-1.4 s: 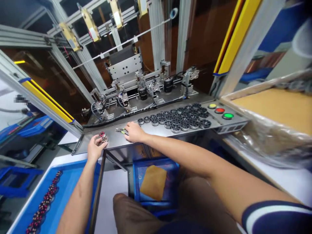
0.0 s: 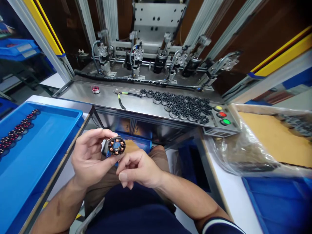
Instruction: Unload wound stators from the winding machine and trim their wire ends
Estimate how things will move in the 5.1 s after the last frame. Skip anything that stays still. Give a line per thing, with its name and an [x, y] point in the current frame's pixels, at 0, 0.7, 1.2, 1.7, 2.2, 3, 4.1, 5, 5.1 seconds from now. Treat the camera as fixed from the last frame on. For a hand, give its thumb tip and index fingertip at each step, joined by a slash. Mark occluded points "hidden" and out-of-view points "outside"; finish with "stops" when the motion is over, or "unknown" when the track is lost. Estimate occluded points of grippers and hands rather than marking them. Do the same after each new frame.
copper-wound stator: [117, 146] [122, 153] [123, 145] [122, 152] [120, 156] [114, 151] [118, 157] [123, 160] [122, 158]
left hand: [120, 155]/[101, 130] [126, 162]/[114, 135] [128, 155]/[126, 135] [125, 158]/[121, 141] [123, 161]/[121, 147] [121, 154]/[117, 140] [122, 162]/[124, 148] [127, 169]/[132, 154] [128, 168]/[133, 153]
right hand: [117, 182]/[115, 176] [128, 156]/[134, 162] [127, 158]/[135, 163] [132, 152]/[135, 158] [130, 150]/[133, 156] [126, 154]/[129, 152] [130, 156]/[129, 159] [126, 181]/[122, 172] [127, 174]/[126, 171]

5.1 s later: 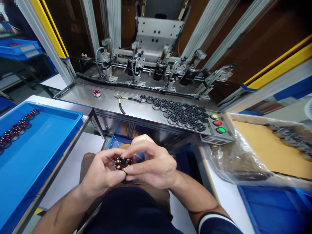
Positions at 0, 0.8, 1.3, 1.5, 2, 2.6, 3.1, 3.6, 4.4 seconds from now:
copper-wound stator: [122, 163] [120, 158] [121, 154] [121, 153] [124, 156] [124, 159] [125, 161] [123, 162] [127, 163]
left hand: [129, 173]/[133, 159] [130, 169]/[119, 146] [112, 159]/[122, 150] [109, 160]/[120, 149] [110, 164]/[123, 151] [126, 173]/[117, 152] [125, 170]/[119, 151] [124, 171]/[120, 154] [124, 167]/[129, 157]
right hand: [128, 180]/[126, 177] [133, 160]/[128, 164] [131, 156]/[128, 161] [133, 155]/[130, 160] [134, 159]/[131, 162] [134, 154]/[135, 164] [131, 154]/[132, 162] [129, 153]/[131, 164] [137, 166]/[136, 165]

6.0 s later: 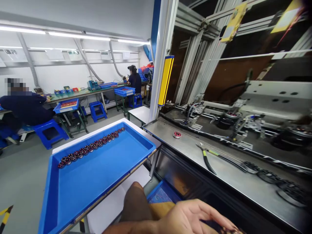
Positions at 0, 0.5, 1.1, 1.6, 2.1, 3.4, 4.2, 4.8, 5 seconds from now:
copper-wound stator: hidden hidden outside outside [250, 231] outside outside outside outside

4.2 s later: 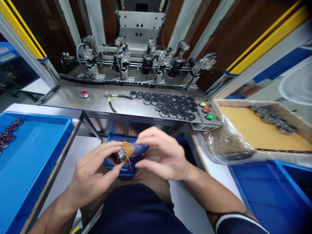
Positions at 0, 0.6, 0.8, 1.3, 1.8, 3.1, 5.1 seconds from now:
copper-wound stator: [119, 155] [115, 157] [111, 160] [87, 152] [92, 153] [100, 154] hidden
green and black wire cutters: [112, 99] [112, 99] [112, 99] [109, 101] [120, 96] [126, 168] [129, 169]
left hand: [119, 163]/[124, 149] [113, 165]/[118, 153] [109, 169]/[113, 157] [91, 158]/[84, 143] [96, 160]/[89, 145] [104, 160]/[99, 147] unknown
right hand: [135, 165]/[135, 151] [123, 170]/[126, 161] [121, 172]/[120, 174] [106, 108]/[111, 94] [118, 96]/[116, 101] [127, 180]/[114, 161] [131, 184]/[120, 168]

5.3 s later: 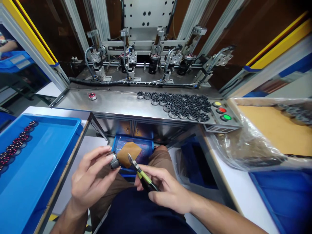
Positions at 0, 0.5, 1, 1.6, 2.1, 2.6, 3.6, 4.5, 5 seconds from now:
copper-wound stator: [115, 161] [114, 160] [113, 161] [114, 160] [108, 159] [89, 163] [34, 147] hidden hidden
green and black wire cutters: [142, 174] [140, 184] [138, 180] [140, 175] [143, 170] [142, 174] [123, 106] [111, 101] [115, 97]
left hand: [114, 165]/[113, 156] [111, 168]/[108, 164] [110, 170]/[105, 169] [109, 168]/[108, 165] [109, 164]/[103, 158] [84, 170]/[88, 145] [40, 143]/[34, 142] [47, 127]/[42, 124] unknown
right hand: [151, 200]/[131, 168] [153, 213]/[124, 176] [148, 209]/[123, 174] [143, 195]/[126, 178] [144, 188]/[133, 164] [144, 193]/[134, 178] [124, 120]/[117, 105] [112, 102]/[112, 100] unknown

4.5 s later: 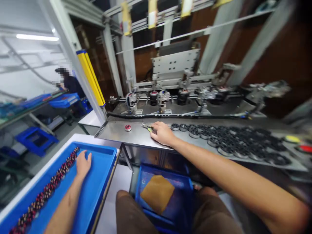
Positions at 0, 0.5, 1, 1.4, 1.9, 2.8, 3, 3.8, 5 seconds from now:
red-wound stator: [128, 127] [135, 127] [148, 127] [175, 199] [196, 222] [193, 220] [189, 215] [197, 219] [187, 218]
green and black wire cutters: [150, 129] [157, 127] [166, 125] [165, 131] stops

